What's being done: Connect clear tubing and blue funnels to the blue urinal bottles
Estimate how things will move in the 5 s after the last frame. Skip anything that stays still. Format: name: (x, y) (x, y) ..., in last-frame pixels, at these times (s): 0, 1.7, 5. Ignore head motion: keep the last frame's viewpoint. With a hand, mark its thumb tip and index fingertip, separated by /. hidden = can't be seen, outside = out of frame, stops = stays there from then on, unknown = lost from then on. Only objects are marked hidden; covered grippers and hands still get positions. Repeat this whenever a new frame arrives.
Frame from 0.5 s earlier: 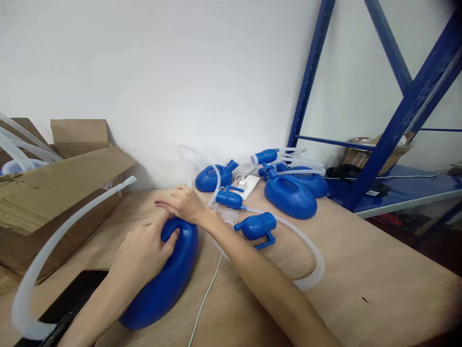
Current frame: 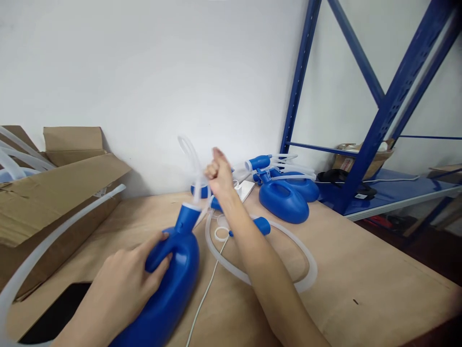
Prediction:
large blue urinal bottle: (165, 287) (156, 308) (147, 288)
clear tube with bottle cap: (188, 149) (153, 192) (153, 192)
white plastic ring: (191, 206) (213, 215) hidden
left hand: (167, 252)/(166, 237) (176, 270)/(179, 251) (168, 247)/(172, 233)
right hand: (207, 148)/(212, 156) (205, 224)/(211, 217) (221, 245)/(212, 233)

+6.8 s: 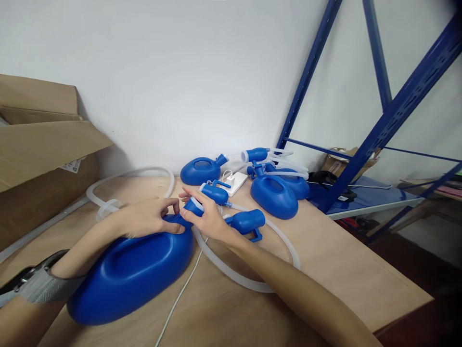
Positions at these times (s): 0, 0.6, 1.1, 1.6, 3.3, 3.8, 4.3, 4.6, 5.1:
large blue urinal bottle: (136, 270) (136, 267) (133, 265) (120, 269) (95, 289) stops
blue funnel with handle: (247, 223) (247, 223) (247, 223) (250, 221) (156, 194) (141, 192) (122, 190) (110, 188) (119, 191)
white plastic ring: (196, 203) (194, 203) (186, 201) stops
white plastic ring: hidden hidden (223, 221) (223, 221) (193, 188) (192, 196) (194, 202) (174, 185) (169, 188)
left hand: (187, 226)/(184, 201) (187, 226)/(178, 217) (160, 219)/(163, 201) (146, 230)/(155, 211) (182, 208)/(181, 171) unknown
right hand: (179, 211)/(179, 187) (178, 219)/(177, 199) (223, 209)/(215, 189) (243, 232)/(233, 213) (189, 209)/(175, 162) (158, 259)/(185, 151) (161, 292)/(187, 159) (203, 197)/(186, 159) (211, 219)/(208, 209)

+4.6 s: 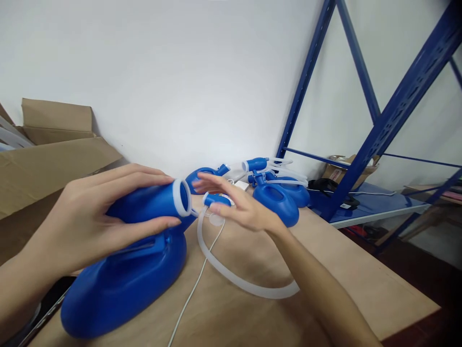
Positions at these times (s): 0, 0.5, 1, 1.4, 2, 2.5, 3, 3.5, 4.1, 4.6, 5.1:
blue funnel with handle: hidden (149, 205) (163, 210) (161, 222) (179, 203) (174, 229) (177, 231) (152, 197) (158, 199) (160, 196) (155, 194)
white plastic ring: (183, 198) (178, 200) (190, 203) (190, 214) (223, 193) (224, 203) (228, 215) (197, 178) (199, 177) (198, 175) (199, 172)
clear lid with strap: (216, 219) (214, 219) (227, 182) (206, 216) (231, 194) (231, 204) (232, 215) (202, 175) (206, 174) (207, 172) (205, 168)
left hand: (176, 217)/(171, 186) (168, 211)/(169, 188) (184, 213)/(183, 192) (186, 212)/(171, 199) (157, 215)/(181, 179) (172, 237)/(195, 201) (172, 244)/(200, 208) (159, 209)/(170, 174) (162, 206)/(174, 178) (165, 206)/(175, 172) (166, 201)/(178, 170)
right hand: (208, 208)/(193, 173) (214, 228)/(211, 218) (219, 174)/(230, 181) (172, 262)/(175, 198) (204, 203)/(210, 175) (208, 269)/(202, 179) (177, 320)/(189, 183) (205, 254)/(199, 198) (207, 213)/(208, 213) (208, 209)/(207, 210) (207, 214)/(199, 212)

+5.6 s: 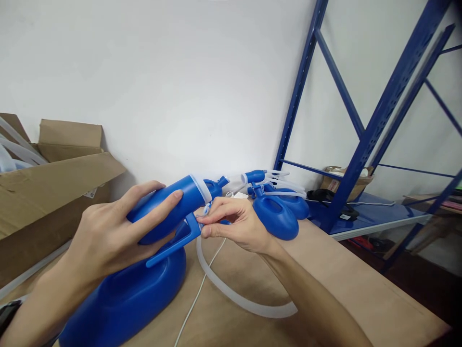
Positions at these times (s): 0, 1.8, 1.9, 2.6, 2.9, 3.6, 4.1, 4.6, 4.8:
clear tube with bottle cap: hidden (141, 195) (141, 195) (168, 211) (196, 193) (317, 178) (311, 243) (298, 240) (283, 245)
blue funnel with handle: (166, 212) (243, 240) (242, 247) (230, 241) stops
clear lid with strap: (204, 189) (261, 231) (258, 235) (251, 239) stops
left hand: (171, 216)/(180, 192) (118, 237)/(124, 236) (118, 232)/(125, 236) (160, 201)/(163, 203) (178, 222)/(187, 226) (181, 210)/(183, 216) (191, 227)/(195, 214) (175, 257)/(176, 231) (170, 255)/(169, 238)
right hand: (198, 237)/(200, 222) (246, 241)/(242, 231) (245, 244)/(241, 238) (201, 210)/(196, 188) (175, 210)/(179, 188) (198, 206)/(186, 203) (190, 216)/(186, 196) (196, 224)/(186, 206) (184, 238)/(171, 217)

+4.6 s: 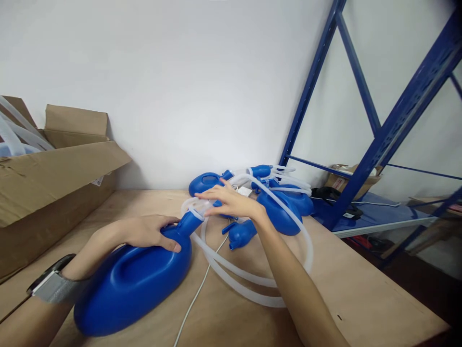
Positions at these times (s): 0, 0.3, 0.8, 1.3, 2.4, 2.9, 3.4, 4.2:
clear tube with bottle cap: (306, 236) (289, 240) (292, 245) (291, 247) stops
left hand: (182, 246)/(181, 221) (177, 244)/(174, 228) (180, 246)/(176, 228) (185, 244)/(177, 238) (184, 239)/(196, 199) (183, 237)/(195, 197) (182, 224)/(194, 201) (184, 227)/(195, 202)
right hand: (203, 215)/(192, 197) (190, 228)/(177, 208) (177, 239)/(176, 201) (179, 226)/(176, 201) (188, 228)/(193, 213) (189, 224)/(195, 213) (179, 218)/(194, 206) unknown

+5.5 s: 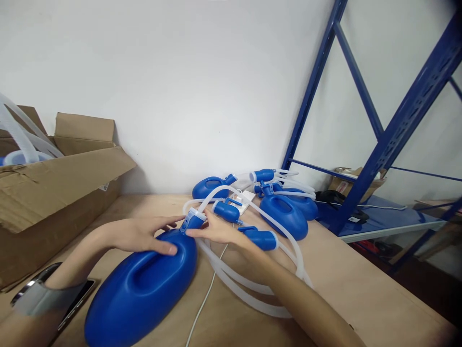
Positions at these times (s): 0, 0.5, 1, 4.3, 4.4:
large blue urinal bottle: (143, 287) (137, 249) (127, 229) (136, 225) (136, 225)
clear tube with bottle cap: hidden (275, 290) (275, 290) (237, 190) (287, 142)
blue funnel with handle: (260, 239) (259, 240) (258, 199) (155, 154) (155, 159)
clear lid with strap: (276, 241) (277, 240) hidden (134, 180) (127, 177)
left hand: (176, 247)/(187, 215) (158, 218)/(157, 207) (140, 202)/(134, 201) (155, 162)/(139, 165) (154, 164)/(137, 162)

